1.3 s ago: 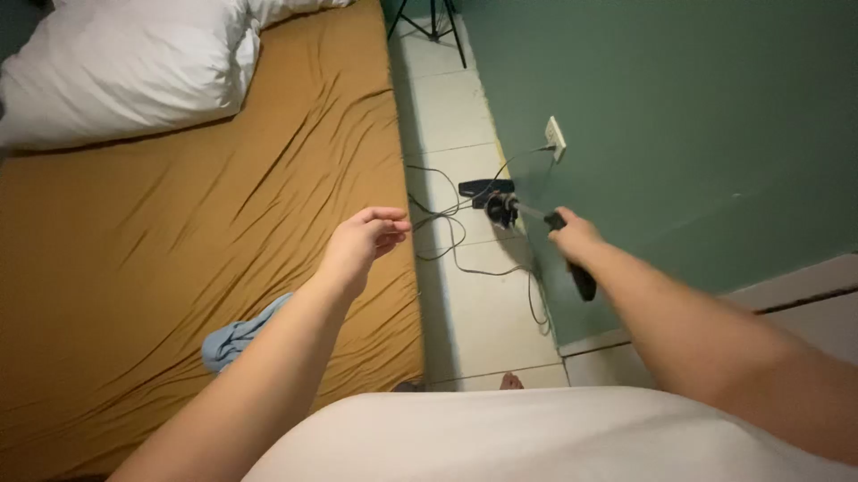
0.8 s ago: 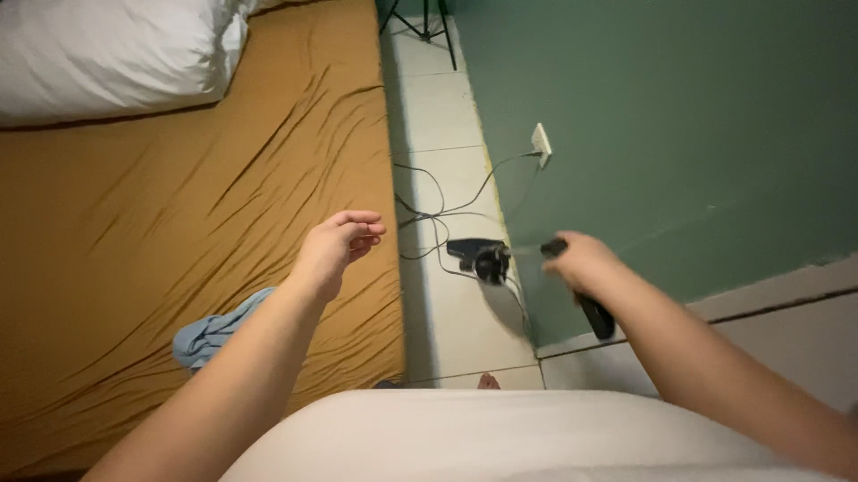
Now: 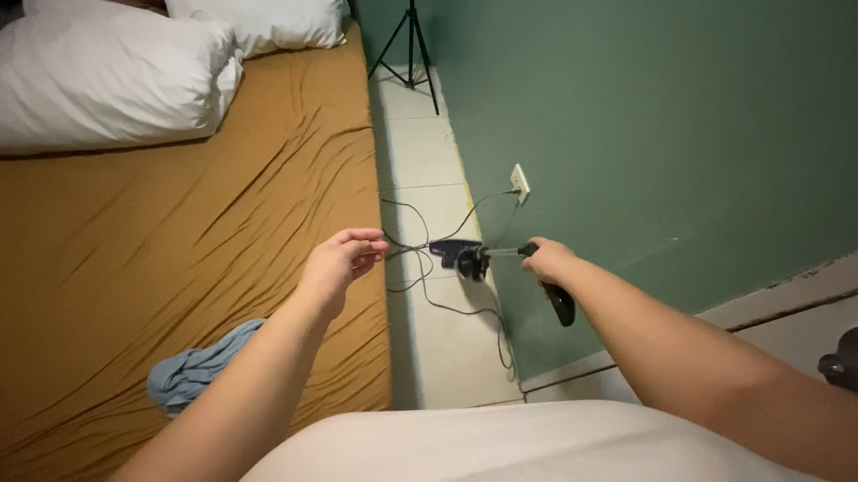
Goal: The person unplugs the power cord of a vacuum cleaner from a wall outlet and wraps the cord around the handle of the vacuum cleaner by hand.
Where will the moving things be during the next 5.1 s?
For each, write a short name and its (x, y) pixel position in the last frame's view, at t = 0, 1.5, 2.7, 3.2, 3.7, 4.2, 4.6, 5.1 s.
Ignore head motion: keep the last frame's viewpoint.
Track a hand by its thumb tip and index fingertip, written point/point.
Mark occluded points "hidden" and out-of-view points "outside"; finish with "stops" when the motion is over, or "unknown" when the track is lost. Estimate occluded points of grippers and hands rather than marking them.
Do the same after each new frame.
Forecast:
black corded stick vacuum cleaner: (475, 261) (474, 262) (475, 284) (472, 274) (468, 227) (471, 305) (454, 346) (436, 291)
left hand: (363, 243)/(378, 236) (365, 246)/(381, 239) (352, 257)/(365, 248) (349, 258)/(362, 249) (344, 262)/(357, 254) (342, 257)/(355, 250) (335, 269)/(346, 260) (342, 290)/(353, 281)
right hand: (524, 269)/(527, 243) (523, 275)/(533, 249) (525, 288)/(526, 265) (522, 282)/(530, 260) (515, 252)/(522, 220) (558, 276)/(551, 237) (538, 315)/(536, 277) (496, 301)/(486, 276)

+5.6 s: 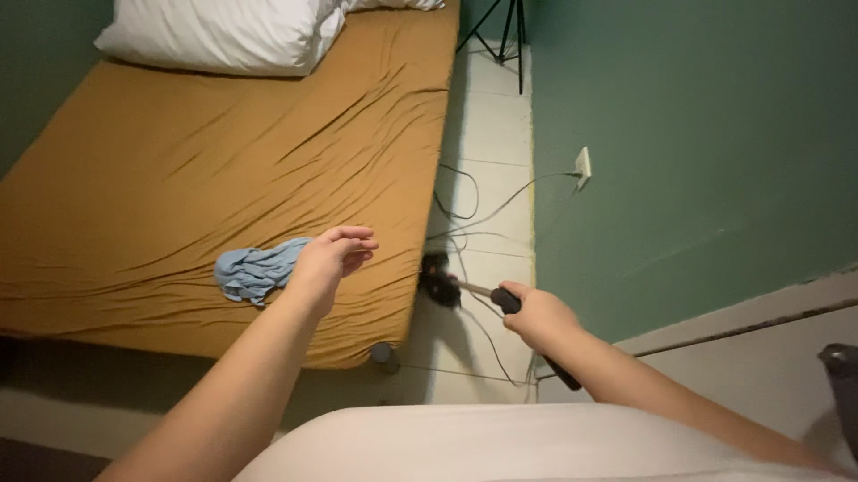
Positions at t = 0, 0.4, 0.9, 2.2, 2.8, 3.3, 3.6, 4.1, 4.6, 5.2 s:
black corded stick vacuum cleaner: (446, 288) (443, 254) (434, 269) outside outside outside outside (170, 477) (102, 456) (75, 418)
left hand: (355, 241)/(367, 235) (345, 245)/(357, 238) (330, 251)/(343, 242) (199, 440)/(217, 419) outside/(191, 461) outside outside outside outside outside
right hand: (511, 324)/(506, 287) (504, 284)/(499, 249) (515, 271)/(495, 244) outside/(400, 445) outside outside/(299, 460) outside (242, 479)/(227, 439) (163, 440)/(158, 408) (117, 410)/(121, 384)

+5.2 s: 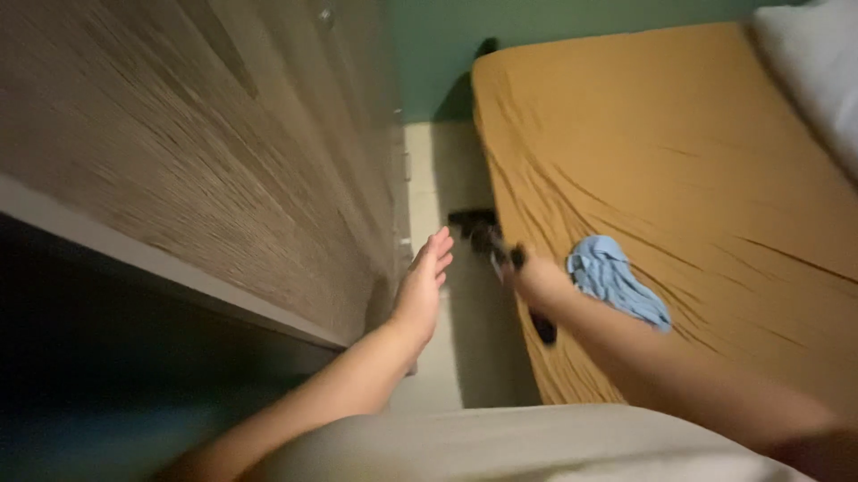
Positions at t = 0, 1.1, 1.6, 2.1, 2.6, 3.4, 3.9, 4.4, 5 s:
black corded stick vacuum cleaner: (485, 237) (450, 151) (440, 115) (460, 159) (481, 141) (480, 211) (473, 283) (465, 381) (471, 376)
left hand: (428, 242)/(443, 230) (420, 236)/(430, 232) (419, 240)/(429, 231) (407, 243)/(419, 236) (400, 257)/(415, 250) (425, 267)/(441, 258) (445, 284)/(467, 274) (436, 296)/(463, 286) (423, 314)/(453, 299)
right hand: (504, 270)/(519, 253) (475, 167)/(480, 150) (456, 122)/(464, 112) (463, 175)/(470, 161) (506, 158)/(509, 171) (507, 240)/(523, 230) (481, 316)/(487, 306) (565, 398)/(538, 417) (539, 404)/(536, 398)

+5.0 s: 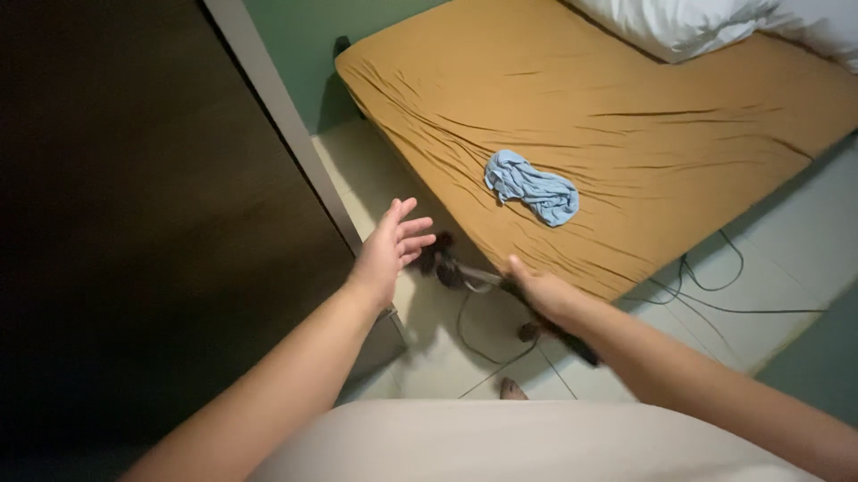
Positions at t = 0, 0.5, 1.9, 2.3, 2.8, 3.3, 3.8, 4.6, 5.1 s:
black corded stick vacuum cleaner: (453, 272) (453, 292) (459, 324) (433, 268) (497, 312) (486, 295) (468, 257) (465, 237) (461, 278)
left hand: (393, 205)/(412, 201) (400, 208)/(417, 204) (402, 202)/(423, 199) (398, 203)/(420, 201) (423, 204)/(445, 205) (428, 203)/(451, 203) (412, 195)/(436, 196) stops
right hand: (512, 258)/(510, 269) (515, 235)/(516, 274) (507, 321)/(507, 310) (484, 284)/(481, 269) (550, 368)/(550, 343) (510, 353)/(525, 321) (507, 292)/(511, 265) (508, 269)/(511, 247) (535, 293)/(525, 263)

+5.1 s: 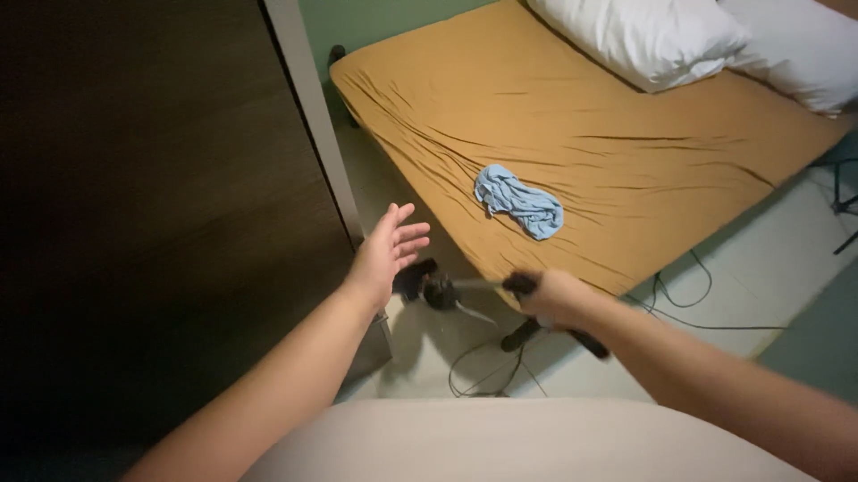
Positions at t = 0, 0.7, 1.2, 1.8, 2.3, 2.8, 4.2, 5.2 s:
black corded stick vacuum cleaner: (441, 292) (477, 359) (511, 374) (727, 481) (738, 405) (753, 305) outside outside
left hand: (390, 210)/(412, 208) (420, 222)/(442, 223) (529, 226)/(549, 233) (687, 245)/(694, 261) (722, 239)/(725, 258) (771, 211)/(770, 230) outside outside
right hand: (514, 307)/(504, 277) (545, 386)/(541, 352) (594, 406)/(589, 365) outside (819, 472)/(831, 452) (804, 367)/(811, 350) outside outside

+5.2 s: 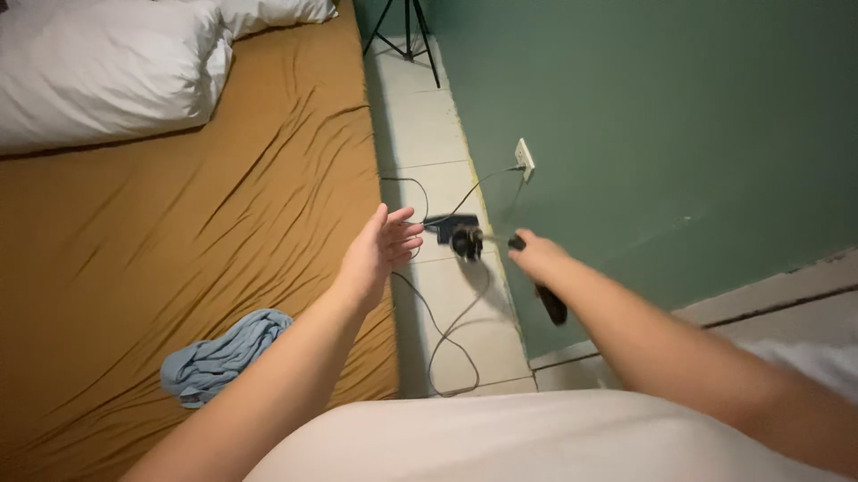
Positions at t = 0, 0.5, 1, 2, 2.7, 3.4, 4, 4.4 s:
black corded stick vacuum cleaner: (468, 242) (470, 254) (474, 255) (468, 283) (424, 306) (501, 283) (494, 280) (513, 355)
left hand: (382, 208)/(413, 211) (359, 210)/(393, 210) (340, 211)/(376, 213) (355, 189)/(392, 192) (356, 200)/(395, 206) (382, 196)/(419, 206) (370, 200)/(405, 209) (404, 202)/(436, 212)
right hand: (510, 255)/(519, 231) (511, 256)/(527, 225) (537, 270)/(543, 238) (590, 317)/(562, 271) (529, 319)/(523, 287) (574, 293)/(571, 262) (568, 312)/(571, 280) (598, 368)/(601, 352)

